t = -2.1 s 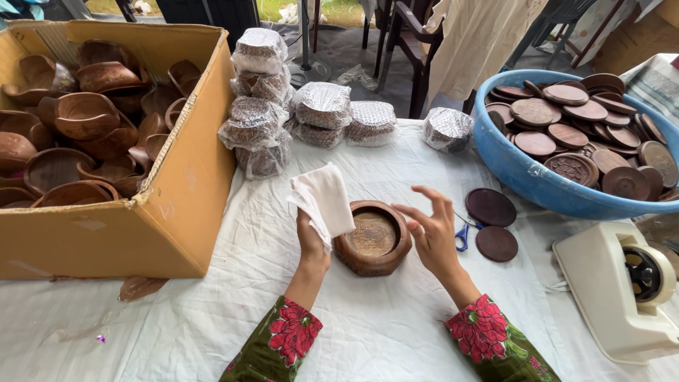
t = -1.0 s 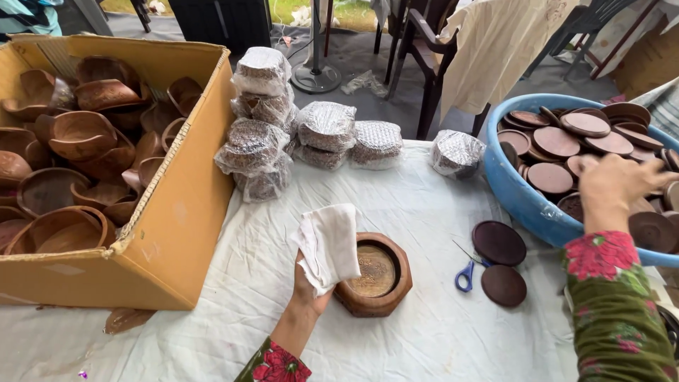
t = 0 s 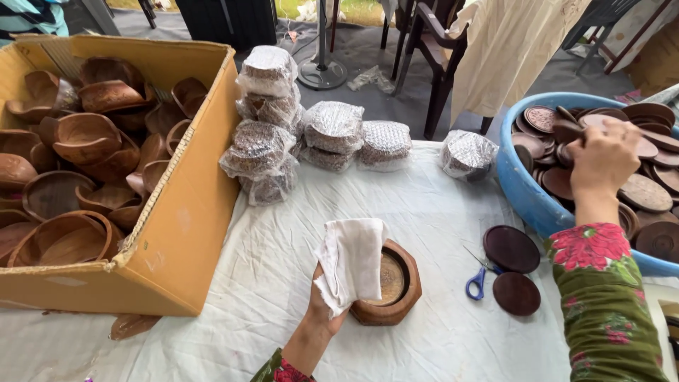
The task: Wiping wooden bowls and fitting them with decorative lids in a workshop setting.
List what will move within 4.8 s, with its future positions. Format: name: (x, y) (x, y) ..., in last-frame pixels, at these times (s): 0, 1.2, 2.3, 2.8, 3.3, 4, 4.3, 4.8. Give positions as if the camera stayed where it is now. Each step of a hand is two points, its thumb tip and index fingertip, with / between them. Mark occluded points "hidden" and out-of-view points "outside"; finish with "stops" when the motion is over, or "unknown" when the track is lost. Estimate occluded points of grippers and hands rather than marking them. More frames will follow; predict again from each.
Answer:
white cloth: (351, 261) (353, 281) (335, 259) (357, 242) (355, 248) (372, 239) (379, 290) (379, 282)
brown wooden lid with small carved flower: hidden (359, 287) (347, 303) (346, 310) (338, 319) (342, 322) (393, 275) (414, 275)
left hand: (328, 254)/(345, 242) (343, 272)/(374, 252) (329, 268)/(355, 241) (320, 271)/(353, 245) (329, 264)/(355, 249) (331, 264)/(367, 246) (376, 279)/(404, 271) (369, 277)/(396, 260)
right hand: (567, 143)/(584, 138) (346, 311)/(358, 243) (333, 319)/(343, 253) (324, 343)/(336, 268) (328, 333)/(324, 280) (320, 343)/(334, 266) (378, 278)/(398, 223) (377, 285)/(388, 235)

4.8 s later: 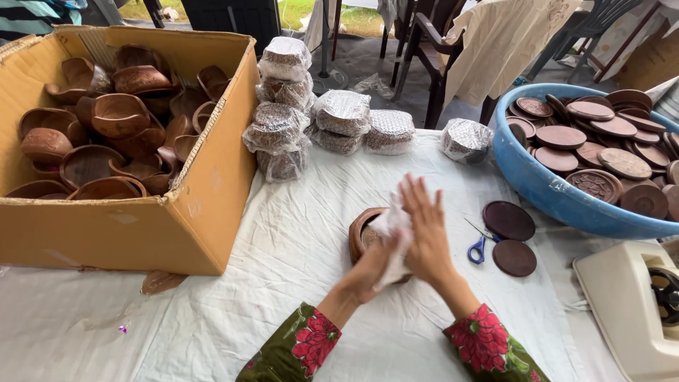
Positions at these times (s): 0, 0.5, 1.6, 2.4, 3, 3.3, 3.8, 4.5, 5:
white cloth: (393, 236) (402, 236) (360, 204) (345, 203) (339, 204) (348, 203) (349, 203) (373, 232) (374, 222)
brown wooden lid with small carved flower: (426, 220) (440, 225) (389, 228) (381, 223) (376, 225) (387, 222) (384, 227) (393, 201) (399, 199)
left hand: (385, 228)/(407, 218) (390, 224)/(410, 224) (368, 209)/(373, 219) (360, 208)/(362, 206) (345, 204)/(352, 207) (367, 209)/(365, 209) (369, 208)/(363, 208) (366, 221)/(388, 210) (361, 218)/(382, 207)
right hand: (396, 224)/(404, 182) (441, 199)/(453, 201) (393, 221)/(393, 210) (382, 230)/(394, 204) (377, 229)/(390, 204) (381, 231)/(388, 199) (382, 232)/(384, 202) (379, 237)/(380, 190) (394, 218)/(399, 182)

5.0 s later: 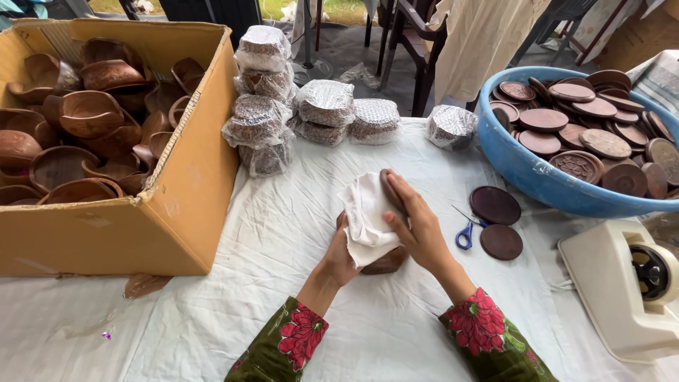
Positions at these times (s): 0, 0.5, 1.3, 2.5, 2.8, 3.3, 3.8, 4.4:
white cloth: (368, 218) (339, 196) (336, 195) (334, 196) (333, 200) (333, 198) (346, 197) (340, 175)
brown wooden lid with small carved flower: (393, 194) (386, 228) (374, 233) stops
dark wooden lid with large floral carving: (543, 119) (543, 119) (543, 119) (543, 119) (541, 124) (557, 114) (412, 160) (336, 205)
left hand: (355, 214)/(376, 202) (312, 200)/(333, 185) (305, 203)/(326, 186) (306, 203)/(324, 190) (306, 204)/(324, 192) (305, 206)/(323, 192) (320, 202)/(336, 187) (325, 204)/(350, 190)
right hand: (388, 213)/(392, 177) (398, 207)/(393, 195) (377, 234)/(373, 223) (552, 119)/(591, 83) (527, 144)/(547, 122) (575, 117)/(580, 120) (434, 179)/(424, 174) (339, 246)/(335, 199)

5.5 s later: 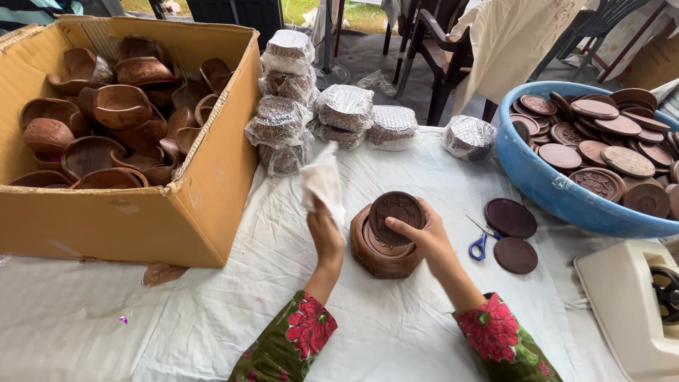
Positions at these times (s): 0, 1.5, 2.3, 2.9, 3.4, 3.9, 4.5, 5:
white cloth: (323, 187) (329, 197) (337, 193) (427, 210) (527, 213) (543, 227) stops
dark wooden lid with large floral carving: (397, 218) (388, 234) (386, 234) (386, 234) (386, 234) (386, 234) (387, 232) (401, 238)
left hand: (324, 199)/(336, 196) (315, 201)/(323, 191) (321, 200)/(329, 192) (378, 210)/(389, 206) (352, 198)/(367, 195) (371, 206)/(364, 207) (357, 202)/(355, 200) (370, 217)/(358, 218)
right hand: (390, 224)/(393, 203) (398, 258)/(394, 206) (410, 225)/(403, 202) (449, 201)/(452, 188) (515, 215)/(523, 221) (422, 219)/(419, 214) (418, 221)/(414, 211) (424, 219)/(421, 210)

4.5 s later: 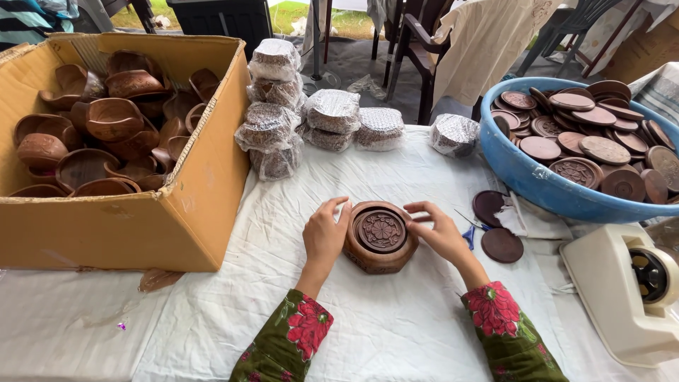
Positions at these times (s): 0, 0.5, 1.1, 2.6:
octagonal wooden bowl: (380, 238) (392, 245) (389, 239) (389, 232)
dark wooden lid with large floral carving: (380, 230) (394, 236) (388, 229) (390, 224)
left hand: (350, 202)/(348, 200) (363, 217)/(352, 218) (398, 253)/(377, 200) (392, 248)/(375, 197)

